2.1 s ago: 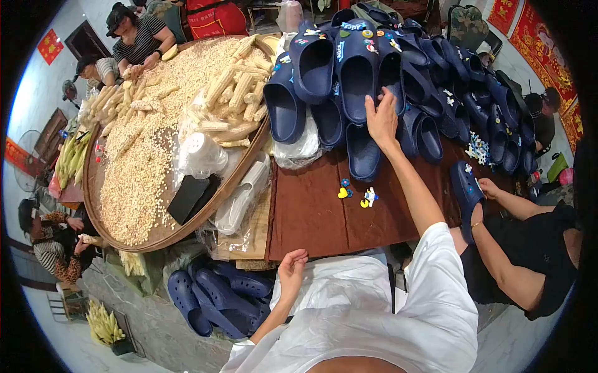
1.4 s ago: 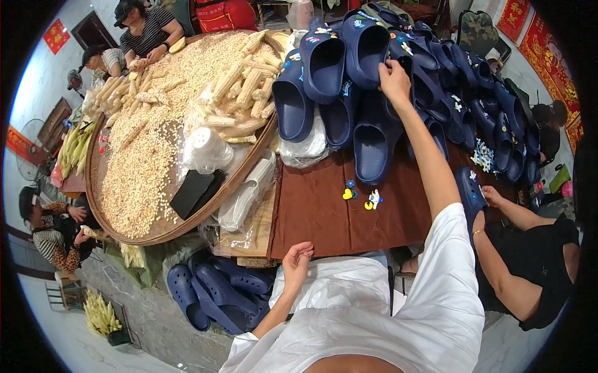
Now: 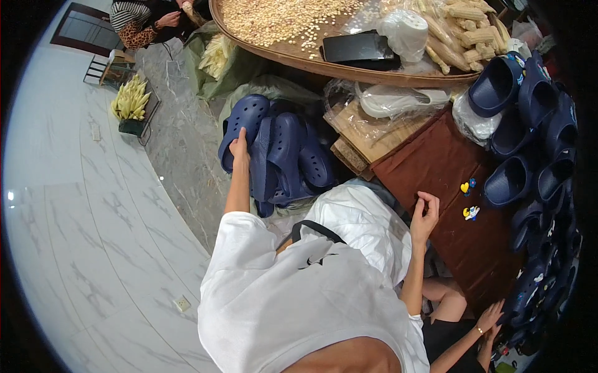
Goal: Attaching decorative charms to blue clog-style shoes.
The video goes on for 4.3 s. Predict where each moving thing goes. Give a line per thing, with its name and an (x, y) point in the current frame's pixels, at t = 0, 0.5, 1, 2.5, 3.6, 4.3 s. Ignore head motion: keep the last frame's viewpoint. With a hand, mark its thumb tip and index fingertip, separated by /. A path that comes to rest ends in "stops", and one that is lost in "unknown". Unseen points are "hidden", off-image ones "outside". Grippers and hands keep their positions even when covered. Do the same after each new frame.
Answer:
navy blue clog: (242, 129) (238, 116) (404, 184) (444, 199) (427, 195) (437, 198)
white cartoon dog charm: (473, 214) (473, 214) (473, 214) (450, 199) (441, 213) (443, 199)
left hand: (243, 131)/(241, 134) (223, 122)/(228, 126) (346, 170)/(350, 165) (412, 209)/(426, 197) (392, 215)/(395, 210) (405, 199)/(420, 189)
right hand: (422, 199)/(420, 194) (421, 205)/(419, 199) (450, 216)/(456, 211) (449, 202)/(454, 194) (440, 214)/(453, 198) (437, 207)/(446, 196)

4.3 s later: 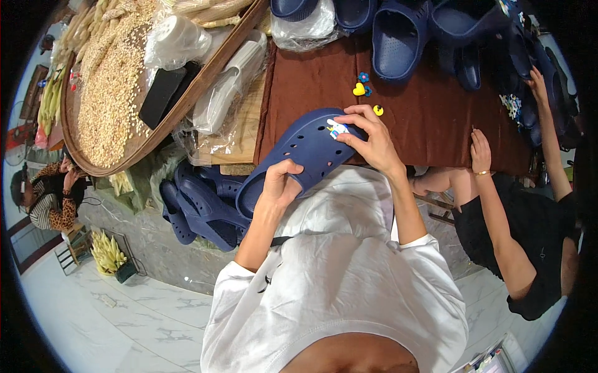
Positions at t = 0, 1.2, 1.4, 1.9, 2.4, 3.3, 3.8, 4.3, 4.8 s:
navy blue clog: (299, 159) (307, 147) (308, 147) (306, 148) (306, 150) (302, 145) stops
white cartoon dog charm: (337, 129) (329, 113) (330, 113) (331, 113) (336, 116) (322, 110) stops
yellow ring charm: (378, 110) (379, 109) (378, 110) (343, 137) (345, 141) (333, 132) stops
yellow heart charm: (359, 90) (359, 90) (359, 90) (359, 90) (359, 90) (359, 90) (359, 90) (359, 91) (354, 128)
left hand: (297, 169)/(310, 141) (298, 154)/(302, 138) (299, 153)/(305, 137) (304, 162)/(309, 137) (312, 172)/(313, 145) (301, 161)/(306, 136) (291, 146)/(298, 138) (293, 155)/(299, 142) (316, 163)/(306, 145)
right hand: (341, 139)/(340, 120) (373, 111)/(379, 103) (376, 112)/(380, 106) (343, 140)/(341, 133) (344, 140)/(347, 136) (335, 138)/(338, 127) (349, 131)/(351, 121) (359, 95)/(364, 85) (356, 132)/(361, 130)

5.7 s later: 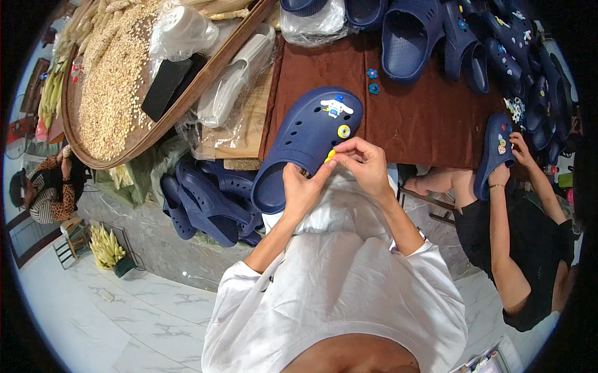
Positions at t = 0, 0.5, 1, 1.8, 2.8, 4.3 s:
navy blue clog: (306, 145) (307, 146) (308, 143) (310, 137) (291, 144) (300, 143)
white cartoon dog charm: (336, 106) (336, 107) (335, 103) (329, 100) hidden (346, 122)
yellow ring charm: (344, 131) (343, 132) (344, 128) (340, 123) hidden (351, 146)
yellow heart charm: (331, 156) (329, 154) (331, 152) (331, 150) (334, 164) (334, 168)
blue flower charm: (374, 89) (374, 89) (374, 89) (373, 88) (320, 135) (308, 129)
left hand: (331, 160)/(326, 152) (327, 157)/(321, 149) (324, 152)/(320, 141) (295, 141)/(300, 126) (321, 157)/(310, 137) (304, 149)/(305, 136)
right hand: (336, 157)/(334, 151) (334, 154)/(332, 150) (332, 163)/(333, 144) (372, 93)/(377, 85) (327, 133)/(326, 125) (355, 113)/(350, 104)

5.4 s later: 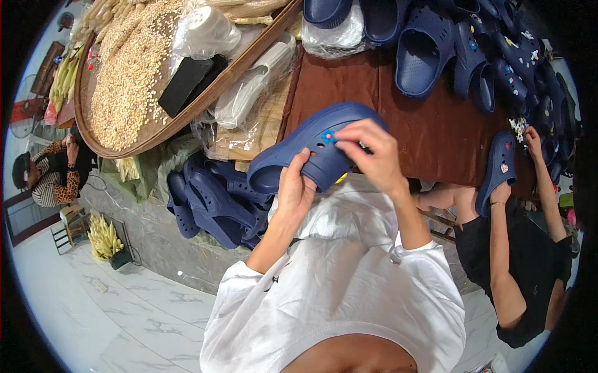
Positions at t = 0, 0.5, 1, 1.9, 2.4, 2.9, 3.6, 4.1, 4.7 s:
navy blue clog: (314, 147) (319, 146) (320, 146) (320, 139) (321, 134) (355, 82) outside outside outside
white cartoon dog charm: hidden (378, 142) (377, 141) (358, 113) (351, 103) (360, 31) hidden hidden hidden
yellow ring charm: hidden hidden hidden (358, 135) (354, 126) (378, 52) hidden hidden hidden
yellow heart charm: (342, 177) hidden hidden (341, 152) (336, 146) (368, 84) hidden hidden hidden
blue flower charm: (327, 136) (338, 138) (336, 140) (319, 117) (312, 112) (329, 64) hidden hidden hidden
blue flower charm: (333, 140) (326, 147) (319, 154) (306, 130) (302, 124) hidden hidden hidden hidden
left hand: (303, 149)/(309, 145) (313, 147)/(319, 144) (321, 156)/(319, 148) (312, 144)/(316, 138) (313, 144)/(316, 136) (331, 95)/(342, 86) (299, 139)/(306, 129) (312, 141)/(315, 134) (313, 141)/(316, 136)
right hand: (343, 145)/(340, 135) (330, 163)/(325, 157) (334, 162)/(333, 155) (361, 147)/(369, 131) (357, 146)/(369, 127) (336, 172)/(355, 147) (467, 3)/(449, 0) outside (371, 109)/(366, 104)

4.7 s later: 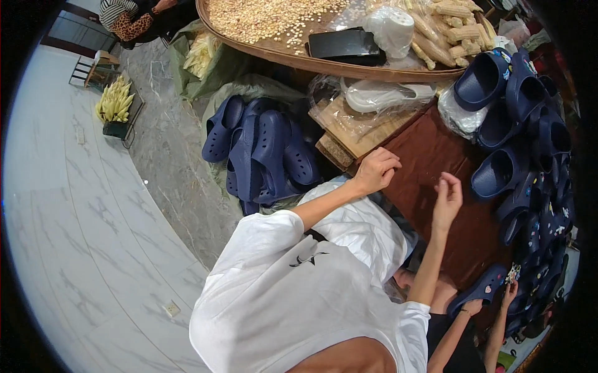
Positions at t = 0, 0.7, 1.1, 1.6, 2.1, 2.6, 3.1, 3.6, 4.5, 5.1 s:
navy blue clog: (501, 171) (502, 171) (497, 168) (455, 193) (430, 181) (429, 176) (422, 176) (425, 172) (425, 173) (408, 157)
small pale blue charm: hidden hidden hidden hidden (470, 188) (470, 188) (465, 185) (438, 180) (420, 188) (415, 167)
left hand: (390, 170)/(396, 167) (379, 179)/(388, 175) (376, 177)/(388, 175) (377, 174)/(386, 172) (411, 178)/(422, 159) (410, 167)/(423, 149) (400, 167)/(414, 149) (429, 179)/(429, 176) (420, 192)/(420, 182) (420, 168)/(413, 154)
right hand: (444, 180)/(443, 174) (477, 178)/(494, 184) (480, 186)/(496, 192) (432, 220)/(451, 219) (408, 209)/(428, 206) (426, 206)/(432, 200) (463, 182)/(468, 182) (440, 179)/(435, 174) (420, 185)/(423, 186) (429, 184)/(426, 179)

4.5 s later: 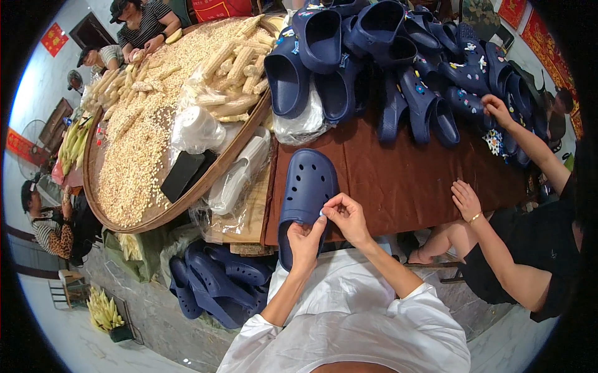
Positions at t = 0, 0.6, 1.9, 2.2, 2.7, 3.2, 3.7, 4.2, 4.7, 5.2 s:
navy blue clog: (306, 202) (289, 203) (284, 202) stops
small pale blue charm: (322, 213) (306, 201) (300, 197) stops
small navy clog with many charms: (337, 91) (337, 91) (351, 152) (347, 196) (343, 208) (345, 215) (345, 215) (343, 213) (345, 216) (347, 217)
left hand: (323, 216)/(319, 208) (308, 198)/(298, 192) (301, 208)/(279, 197) (320, 221)/(315, 204) (339, 180)/(324, 168) (350, 191)/(326, 172) (343, 180)/(329, 176) (332, 180)/(329, 179) (329, 180)/(327, 180) (343, 188)/(329, 183)
right hand: (322, 209)/(325, 207) (332, 198)/(327, 197) (349, 193)/(365, 178) (351, 242)/(363, 225) (357, 191)/(369, 184) (365, 200)/(369, 194) (369, 188)/(373, 186) (358, 172)/(361, 164) (350, 173)/(356, 164) (335, 179)/(348, 160)

